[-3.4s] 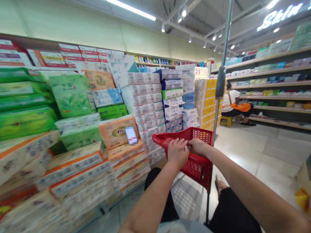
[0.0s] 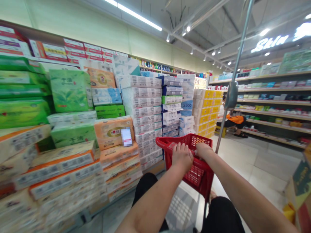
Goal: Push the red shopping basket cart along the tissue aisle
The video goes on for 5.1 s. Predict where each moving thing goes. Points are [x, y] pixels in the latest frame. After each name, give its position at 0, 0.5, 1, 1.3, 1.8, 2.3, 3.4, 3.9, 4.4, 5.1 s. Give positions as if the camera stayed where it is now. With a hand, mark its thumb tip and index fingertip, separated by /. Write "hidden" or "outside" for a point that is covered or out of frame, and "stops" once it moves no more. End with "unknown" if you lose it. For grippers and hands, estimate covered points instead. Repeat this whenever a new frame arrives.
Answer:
red shopping basket cart: [192, 163] [193, 162] [191, 162] [190, 162] [190, 162] [190, 162] [188, 158] [188, 160] stops
left hand: [190, 151]/[188, 146] [190, 150]/[188, 145] [187, 151]/[186, 146] [187, 150]/[186, 145] [187, 150]/[186, 146] [188, 150]/[187, 146] [182, 148]/[182, 144] [182, 149]/[182, 144] stops
right hand: [195, 153]/[196, 152] [194, 154]/[195, 154] [191, 153]/[193, 154] [191, 153]/[193, 153] [191, 153]/[191, 154] [190, 153]/[190, 153] [185, 151]/[184, 152] [185, 151]/[185, 152] [187, 152]/[187, 152] [187, 153]/[186, 154]

